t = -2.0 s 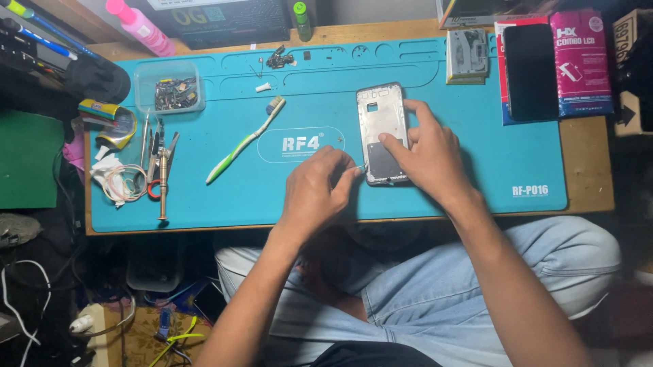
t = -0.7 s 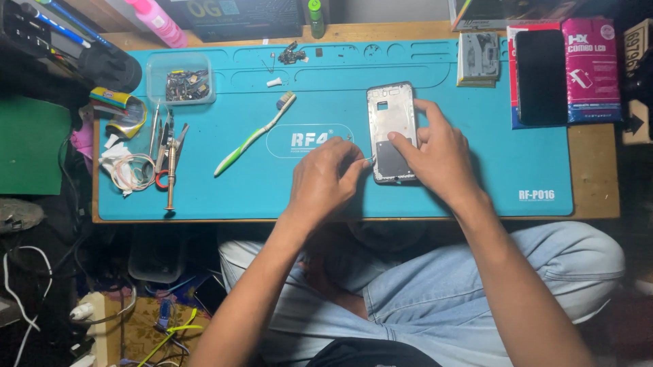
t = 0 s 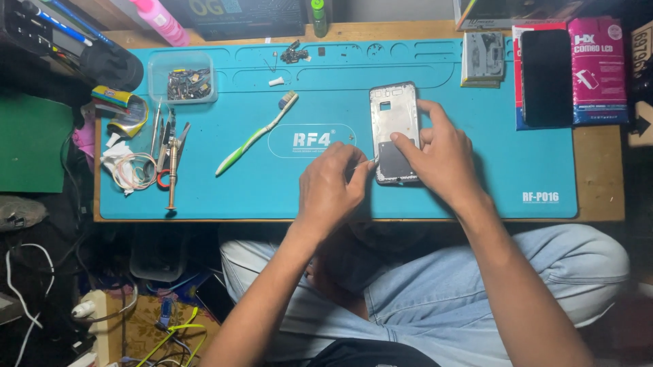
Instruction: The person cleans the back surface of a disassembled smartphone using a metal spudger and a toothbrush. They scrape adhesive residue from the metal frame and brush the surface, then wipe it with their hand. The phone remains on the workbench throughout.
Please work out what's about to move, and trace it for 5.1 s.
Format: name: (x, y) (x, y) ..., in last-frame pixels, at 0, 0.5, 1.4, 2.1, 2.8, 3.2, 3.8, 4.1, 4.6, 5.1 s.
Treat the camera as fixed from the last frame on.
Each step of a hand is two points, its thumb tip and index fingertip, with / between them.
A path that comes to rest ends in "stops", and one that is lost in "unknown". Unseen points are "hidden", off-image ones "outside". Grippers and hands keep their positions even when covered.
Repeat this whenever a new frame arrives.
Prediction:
silver smartphone frame: (395, 134) (395, 134) (396, 134) (396, 134) (396, 134) (395, 135) (399, 133) (434, 134) (419, 149) (424, 155)
curved metal tweezers: (358, 169) (360, 168) (355, 175) (353, 177) (353, 176) (343, 182) (245, 184) stops
green and white toothbrush: (257, 134) (257, 134) (257, 134) (257, 134) (257, 134) (257, 134) (259, 132) (280, 132) (358, 204) (357, 193)
left hand: (368, 166)/(361, 167) (371, 165)/(365, 169) (368, 167)/(361, 170) (367, 171)/(359, 173) (369, 172)/(361, 172) (363, 175)/(355, 177) (268, 146)/(256, 131) (274, 142)/(280, 133) (347, 219)/(365, 207) (342, 210)/(360, 199)
right hand: (395, 136)/(413, 109) (395, 136)/(413, 109) (395, 136)/(414, 108) (395, 136)/(414, 108) (395, 136)/(414, 108) (395, 137)/(414, 108) (403, 132)/(414, 123) (439, 126)/(422, 111) (432, 111)/(395, 125) (430, 114)/(397, 133)

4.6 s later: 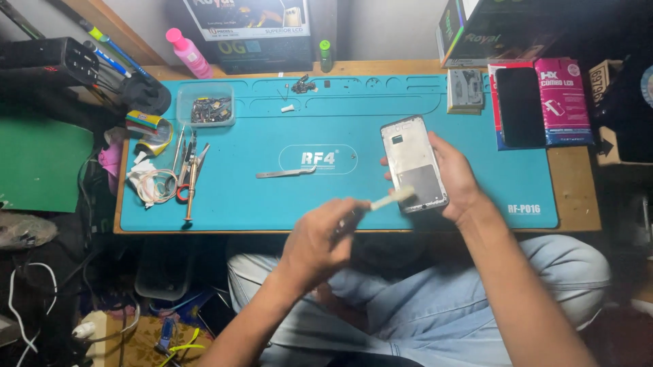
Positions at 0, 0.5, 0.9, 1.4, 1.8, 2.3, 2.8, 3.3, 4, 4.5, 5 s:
silver smartphone frame: (414, 164) (418, 169) (415, 173) (407, 183) (403, 184) (407, 158) (456, 139) (407, 176) (417, 179) (415, 159) (388, 169)
green and white toothbrush: (362, 209) (361, 200) (353, 188) (372, 174) (366, 168) (399, 185) (374, 198) (386, 164) (316, 154) (271, 150) (267, 147)
left hand: (352, 223)/(368, 212) (347, 216)/(363, 206) (345, 206)/(358, 193) (366, 189)/(377, 184) (362, 190)/(372, 177) (394, 194)/(402, 186) (371, 210)/(377, 195) (382, 186)/(388, 171) (313, 165)/(317, 151) (290, 147)/(292, 142) (385, 150)/(384, 142)
right hand: (424, 130)/(393, 144) (422, 133)/(394, 151) (420, 142)/(393, 158) (456, 131)/(382, 160) (445, 134)/(380, 162) (438, 129)/(390, 135) (498, 121)/(450, 108) (422, 145)/(392, 152) (429, 145)/(399, 156) (390, 183)/(453, 158) (449, 141)/(393, 137)

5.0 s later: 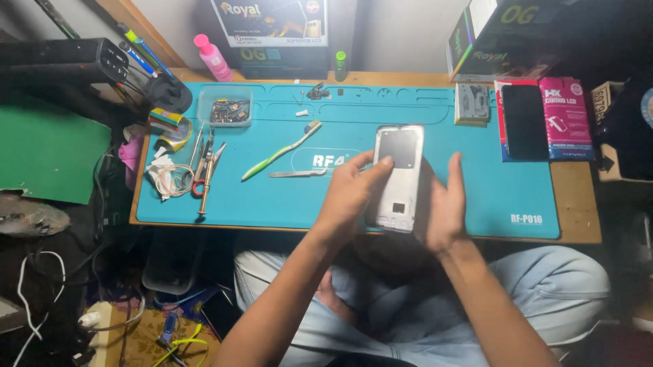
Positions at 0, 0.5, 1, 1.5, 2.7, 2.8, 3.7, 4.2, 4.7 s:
silver smartphone frame: (396, 178) (405, 184) (416, 174) (426, 177) (427, 178) (429, 179) (401, 182) (406, 174) (394, 168)
curved metal tweezers: (298, 174) (298, 174) (298, 174) (298, 174) (298, 174) (298, 174) (298, 174) (310, 172) (357, 152)
left hand: (394, 160)/(392, 153) (423, 201)/(390, 153) (472, 250)/(436, 179) (423, 233)/(421, 182) (434, 192)/(406, 147) (434, 202)/(407, 157) (351, 162)/(353, 152) (304, 188)/(305, 174) (380, 161)/(382, 157)
right hand: (454, 154)/(401, 149) (426, 154)/(386, 160) (438, 142)/(397, 148) (446, 143)/(403, 154) (450, 146)/(407, 149) (453, 147)/(408, 151) (464, 158)/(414, 144) (425, 159)/(394, 156) (416, 159)/(392, 162)

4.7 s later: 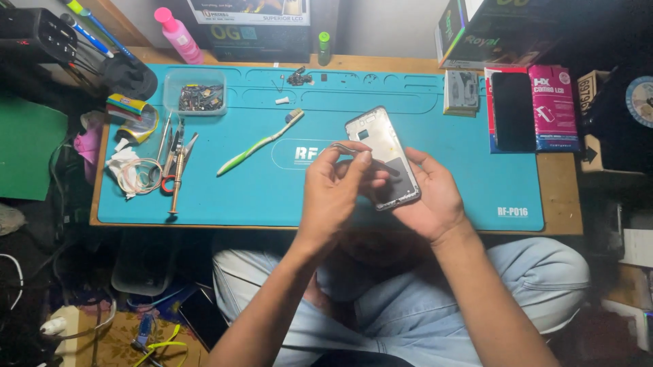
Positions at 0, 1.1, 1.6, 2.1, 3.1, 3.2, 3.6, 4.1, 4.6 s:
silver smartphone frame: (383, 158) (376, 163) (375, 163) stops
curved metal tweezers: (347, 150) (362, 152) (370, 160) (366, 158) (359, 151) (371, 161) (373, 164) (369, 160) (355, 151)
left hand: (368, 153)/(371, 148) (383, 156)/(379, 151) (393, 168)/(389, 161) (388, 166)/(384, 159) (381, 158)/(379, 150) (391, 170)/(389, 161) (392, 175)/(390, 166) (389, 169)/(387, 161) (373, 158)/(371, 149)
right hand: (406, 149)/(381, 152) (389, 147)/(371, 151) (389, 148)/(369, 154) (387, 149)/(368, 157) (391, 153)/(372, 154) (389, 152)/(368, 152) (388, 153)/(364, 154) (385, 151)/(364, 153) (391, 158)/(370, 159)

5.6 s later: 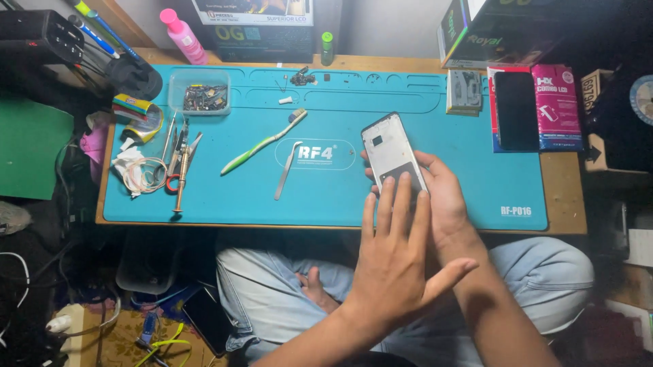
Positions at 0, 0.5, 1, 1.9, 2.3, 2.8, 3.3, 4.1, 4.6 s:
silver smartphone frame: (394, 162) (384, 165) (390, 167) (391, 189) (391, 184) (391, 185) (391, 185) (398, 174) (412, 159)
left hand: (473, 262)/(425, 191) (471, 222)/(402, 154) (434, 170)/(377, 122) (385, 150)/(381, 141) (370, 143)/(380, 142) (369, 144)/(379, 143) (367, 144)/(379, 143) (344, 134)/(350, 140) unknown
right hand: (411, 153)/(372, 147) (401, 155)/(364, 148) (408, 163)/(378, 165) (399, 167)/(375, 168) (402, 166)/(376, 158) (398, 166)/(372, 158) (398, 168)/(373, 161) (410, 154)/(382, 153) (431, 143)/(405, 141)

